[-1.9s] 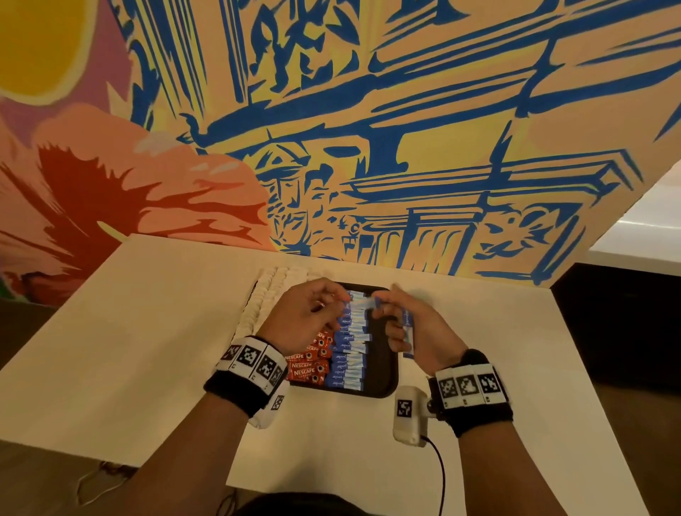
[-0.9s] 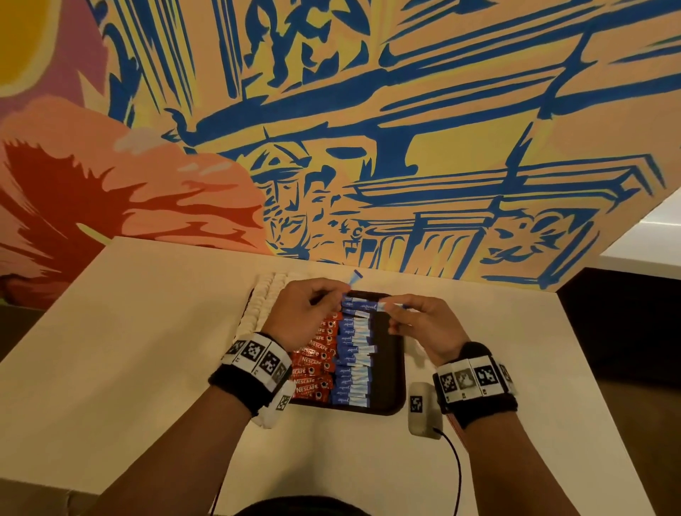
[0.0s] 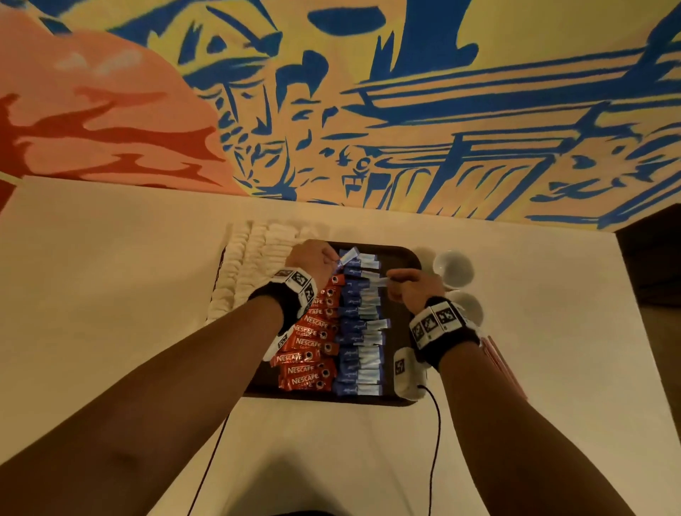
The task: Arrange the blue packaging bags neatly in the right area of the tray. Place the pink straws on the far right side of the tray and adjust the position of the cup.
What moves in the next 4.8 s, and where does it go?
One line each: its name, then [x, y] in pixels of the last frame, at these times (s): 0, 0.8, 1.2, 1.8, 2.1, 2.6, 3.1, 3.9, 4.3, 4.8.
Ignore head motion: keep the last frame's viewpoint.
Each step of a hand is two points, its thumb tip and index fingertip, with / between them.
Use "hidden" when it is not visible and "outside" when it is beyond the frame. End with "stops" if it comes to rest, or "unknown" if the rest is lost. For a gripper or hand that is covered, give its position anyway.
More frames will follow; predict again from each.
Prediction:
blue and white sachet: [346, 259] [364, 260] [364, 260] [366, 261] [366, 261] hidden hidden hidden hidden hidden
bundle of pink straws: [502, 367] [502, 367] [502, 367] [502, 367] [502, 367] [489, 386] [470, 397] [468, 442] [541, 455] [565, 474]
left hand: [330, 262]/[338, 262] [351, 258]/[358, 262] [347, 262]/[356, 266] [347, 252]/[354, 250] [321, 326]/[322, 321] [273, 498]/[282, 502] [344, 490]/[356, 492] [492, 480]/[478, 428] [470, 424]/[477, 399] [477, 417]/[472, 412]
right hand: [386, 286]/[385, 278] [379, 279]/[383, 275] [381, 282]/[383, 276] [381, 308]/[381, 298] [438, 389]/[448, 378] [477, 421]/[511, 380] [472, 419]/[485, 407] [452, 468]/[449, 458] [522, 462]/[524, 452] [540, 456]/[543, 472]

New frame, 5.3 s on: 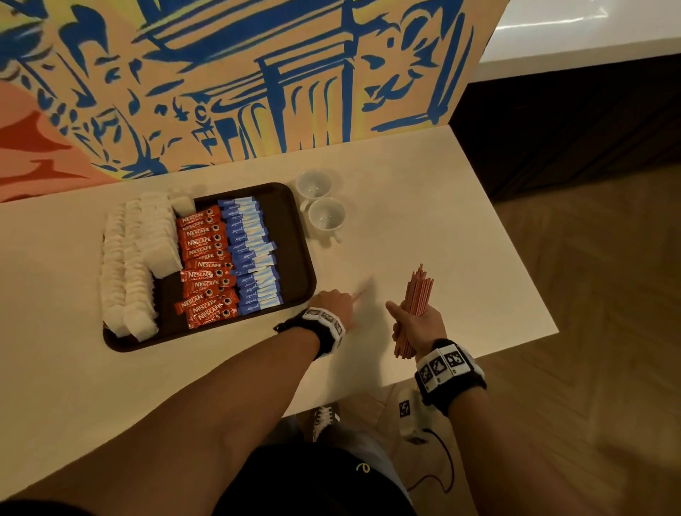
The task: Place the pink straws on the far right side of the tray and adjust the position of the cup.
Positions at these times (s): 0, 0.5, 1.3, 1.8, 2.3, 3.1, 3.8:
bundle of pink straws: [413, 313] [346, 267] [202, 191] [161, 180] [145, 194] [218, 238] [239, 220]
single pink straw: [360, 293] [320, 304] hidden hidden hidden hidden hidden
left hand: [354, 312]/[346, 307] [330, 290]/[320, 296] [176, 239]/[212, 220] [137, 204]/[151, 204] unknown
right hand: [388, 305]/[397, 313] [312, 260]/[321, 288] [145, 203]/[166, 191] [81, 185]/[107, 187] [71, 198]/[103, 197] [172, 241]/[181, 244] [178, 194]/[198, 231]

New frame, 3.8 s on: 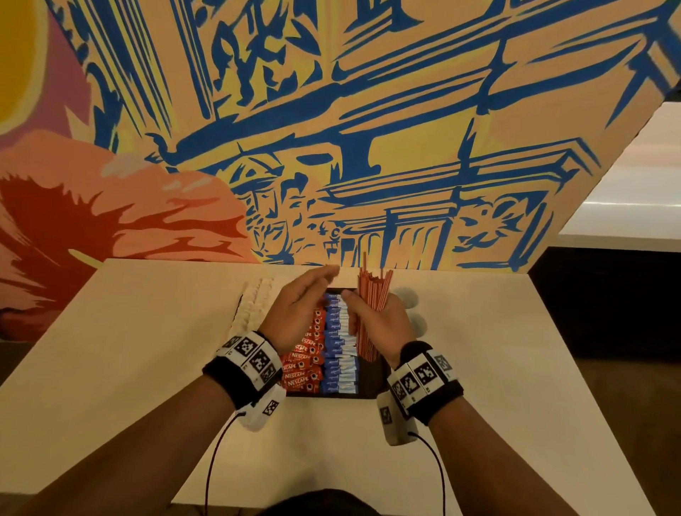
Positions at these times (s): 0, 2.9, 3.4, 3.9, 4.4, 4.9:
bundle of pink straws: [371, 314] hidden hidden [335, 299] stops
dark tray of sachets: [312, 340] [312, 340] [312, 340] [312, 340] [304, 340] [277, 315]

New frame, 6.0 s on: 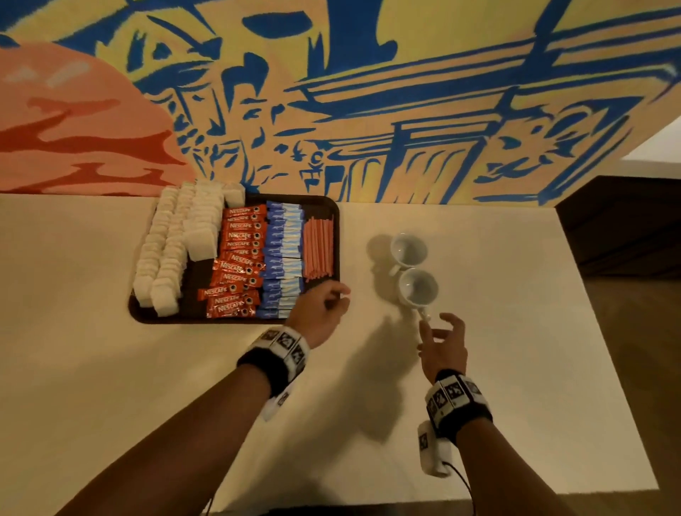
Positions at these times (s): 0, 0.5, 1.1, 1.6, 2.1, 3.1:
white cup: [409, 250] [409, 250] [396, 238] [120, 285] [34, 238] [120, 197]
white cup: [417, 287] [417, 287] [441, 285] [246, 291] [92, 265] [111, 251]
left hand: [347, 300]/[350, 293] [400, 267]/[396, 265] [381, 257]/[384, 260] [103, 315]/[121, 318] [22, 261]/[28, 267] [105, 213]/[108, 217]
right hand: [424, 320]/[439, 317] [426, 314]/[428, 316] [446, 318]/[446, 321] [277, 315]/[278, 321] [101, 297]/[105, 298] [114, 277]/[116, 278]

